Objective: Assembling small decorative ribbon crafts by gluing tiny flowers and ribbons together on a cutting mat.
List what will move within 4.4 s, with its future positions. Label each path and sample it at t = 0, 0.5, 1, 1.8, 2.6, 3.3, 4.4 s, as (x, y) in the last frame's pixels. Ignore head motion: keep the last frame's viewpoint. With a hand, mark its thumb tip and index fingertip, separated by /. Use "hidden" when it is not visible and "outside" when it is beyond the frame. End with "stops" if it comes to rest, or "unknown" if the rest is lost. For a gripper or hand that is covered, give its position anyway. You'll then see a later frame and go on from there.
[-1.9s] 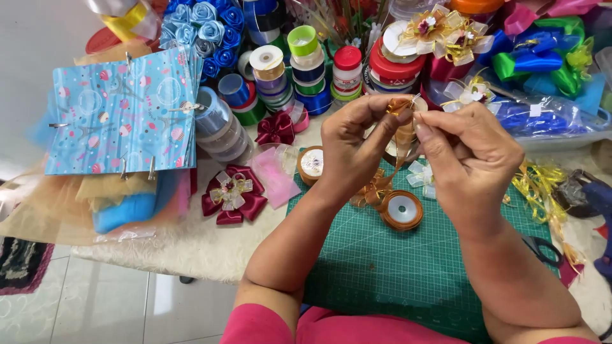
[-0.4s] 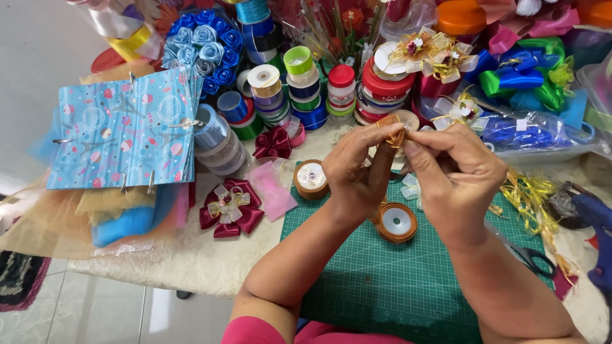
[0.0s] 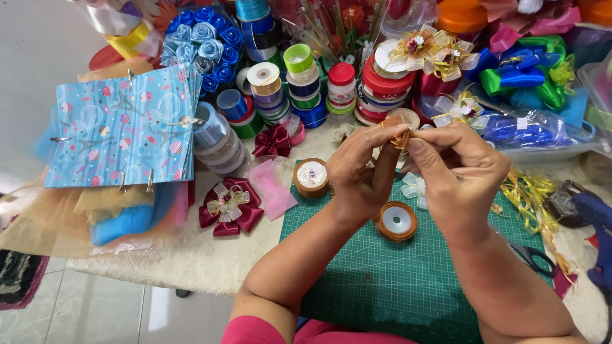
small amber organza ribbon bow: (401, 140) (386, 125) (411, 141) (410, 156) (388, 129) (390, 130) (400, 142)
sewing needle with white thread: (410, 134) (400, 122) (424, 130) (544, 117) (426, 135) (403, 130) (410, 137)
left hand: (398, 140)/(401, 129) (392, 131)/(391, 122) (403, 142)/(414, 134) (405, 153)/(412, 147) (389, 131)/(394, 123) (392, 129)/(398, 121) (400, 140)/(402, 131)
right hand: (411, 135)/(411, 138) (401, 153)/(409, 130) (429, 135)/(430, 121) (581, 94)/(566, 110) (428, 127)/(430, 132) (407, 139)/(406, 131) (411, 140)/(414, 145)

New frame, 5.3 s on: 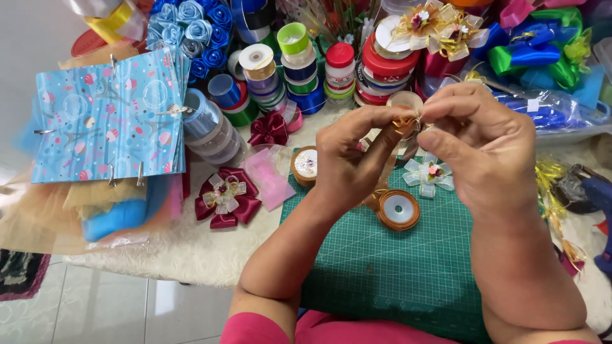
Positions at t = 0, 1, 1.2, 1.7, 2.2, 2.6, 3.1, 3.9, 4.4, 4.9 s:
small amber organza ribbon bow: (404, 125) (428, 158) (416, 148) (394, 114) (394, 113) (394, 113) (390, 111) (390, 118) (399, 120) (410, 125)
sewing needle with white thread: (419, 119) (564, 73) (486, 111) (409, 119) (409, 112) (409, 111) (406, 109) (403, 110) (410, 115) (417, 114)
left hand: (404, 127)/(408, 115) (431, 169)/(434, 166) (418, 159)/(426, 152) (399, 120)/(402, 108) (399, 120)/(402, 108) (400, 118)/(401, 106) (396, 114)/(398, 109) (393, 115)/(395, 105) (400, 122)/(404, 110) (414, 134)/(417, 122)
right hand: (420, 136)/(430, 113) (602, 41)/(583, 57) (498, 85)/(511, 92) (412, 129)/(416, 125) (418, 125)/(420, 110) (419, 124)/(418, 109) (413, 121)/(414, 109) (406, 123)/(411, 109) (407, 121)/(420, 118) (418, 117)/(424, 113)

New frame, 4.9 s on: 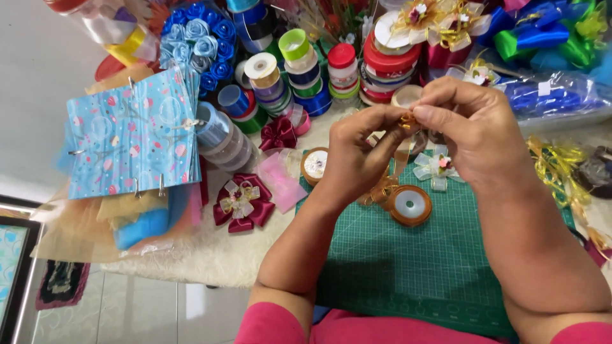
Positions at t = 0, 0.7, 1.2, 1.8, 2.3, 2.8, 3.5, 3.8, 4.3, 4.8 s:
small amber organza ribbon bow: (408, 121) (412, 153) (418, 156) (377, 112) (382, 112) (387, 117) (383, 113) (384, 113) (412, 138) (412, 140)
sewing needle with white thread: (415, 110) (532, 75) (526, 111) (394, 114) (397, 109) (402, 114) (399, 109) (401, 122) (423, 120) (428, 120)
left hand: (413, 129)/(415, 117) (417, 167)/(421, 166) (427, 169)/(426, 171) (384, 121)/(387, 112) (388, 118)/(390, 106) (394, 120)/(393, 109) (394, 119)/(390, 109) (392, 119)/(393, 112) (415, 150)/(419, 142) (417, 154)/(422, 148)
right hand: (417, 112)/(422, 108) (564, 54)/(553, 51) (590, 71)/(558, 101) (397, 123)/(402, 121) (405, 122)/(404, 112) (406, 122)/(409, 115) (406, 130)/(408, 113) (401, 138)/(408, 119) (425, 127)/(422, 124) (436, 97)/(433, 112)

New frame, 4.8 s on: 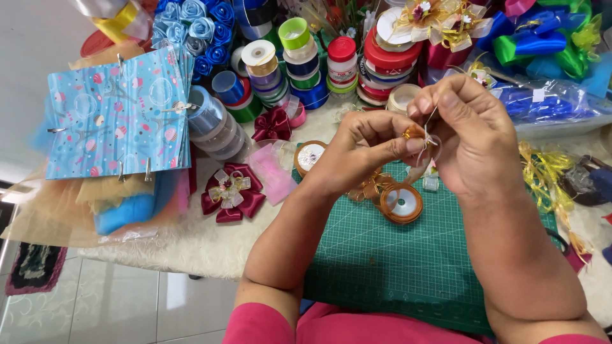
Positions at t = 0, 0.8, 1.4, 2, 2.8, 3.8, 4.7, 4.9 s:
small amber organza ribbon bow: (414, 134) (393, 117) (393, 109) (404, 112) (417, 124) hidden (410, 136) (413, 131)
sewing needle with white thread: (432, 115) (418, 117) (419, 113) (544, 81) (606, 71) (452, 218) hidden hidden
black-handled scissors: (556, 239) (556, 239) (556, 239) (556, 239) (556, 239) (556, 239) (521, 212) (522, 203)
left hand: (419, 148)/(424, 142) (398, 129)/(407, 129) (398, 121)/(405, 114) (403, 117)/(407, 104) (412, 125)/(418, 116) (384, 173)/(383, 177) (413, 148)/(418, 139) (417, 144)/(419, 140)
right hand: (442, 90)/(437, 106) (424, 110)/(425, 111) (422, 119)/(430, 110) (548, 78)/(542, 75) outside/(599, 52) (467, 217)/(470, 202) (527, 244)/(547, 236) (491, 243)/(489, 239)

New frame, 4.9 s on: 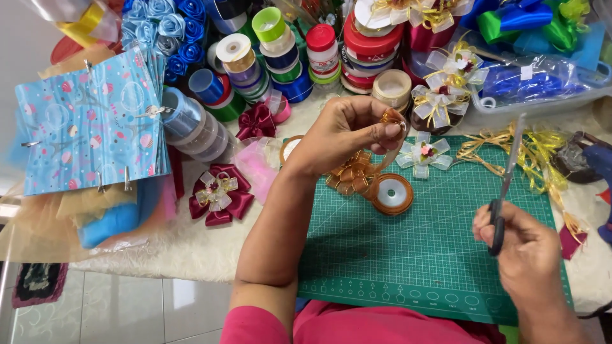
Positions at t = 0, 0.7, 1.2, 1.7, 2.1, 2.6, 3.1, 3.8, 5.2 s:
small amber organza ribbon bow: (392, 118) (405, 122) (400, 100) (405, 107) (407, 110) (408, 111) (404, 102) (408, 111) (394, 96)
black-handled scissors: (504, 191) (453, 161) (423, 171) (420, 170) (423, 172) (424, 175) (425, 182) (431, 187) (485, 200)
left hand: (396, 132)/(399, 128) (402, 128)/(411, 116) (408, 110)/(410, 98) (414, 117)/(417, 102) (410, 118)/(415, 100) (411, 120)/(417, 100) (411, 119)/(418, 101) (410, 124)/(423, 110) (387, 105)/(401, 84)
right hand: (482, 228)/(480, 224) (454, 204)/(440, 204) (424, 210)/(432, 210) (419, 209)/(437, 211) (422, 207)/(431, 213) (424, 213)/(427, 213) (443, 230)/(433, 225) (454, 236)/(439, 233) (498, 227)/(512, 227)

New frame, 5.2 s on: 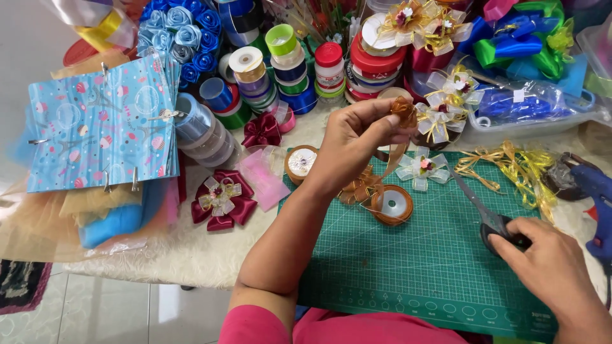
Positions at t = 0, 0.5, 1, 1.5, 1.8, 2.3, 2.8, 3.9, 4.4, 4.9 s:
small amber organza ribbon bow: (403, 111) (410, 120) (412, 115) (418, 127) (396, 131) (397, 147) (384, 151) (398, 136) (399, 134) (406, 122)
black-handled scissors: (484, 212) (461, 204) stops
left hand: (396, 119)/(410, 100) (406, 128)/(414, 124) (398, 129)/(408, 129) (403, 131)/(408, 117) (407, 138)/(400, 97) (413, 168)/(408, 94) (397, 165)/(390, 90) (401, 143)/(384, 70) (404, 142)/(387, 70) (411, 137)/(376, 63)
right hand: (494, 240)/(507, 241) (430, 161)/(451, 124) (434, 112)/(421, 106) (431, 121)/(424, 106) (405, 133)/(418, 126) (410, 126)/(414, 143) (397, 148)/(389, 140) (406, 131)/(407, 127) (400, 145)/(397, 121) (422, 120)/(428, 116)

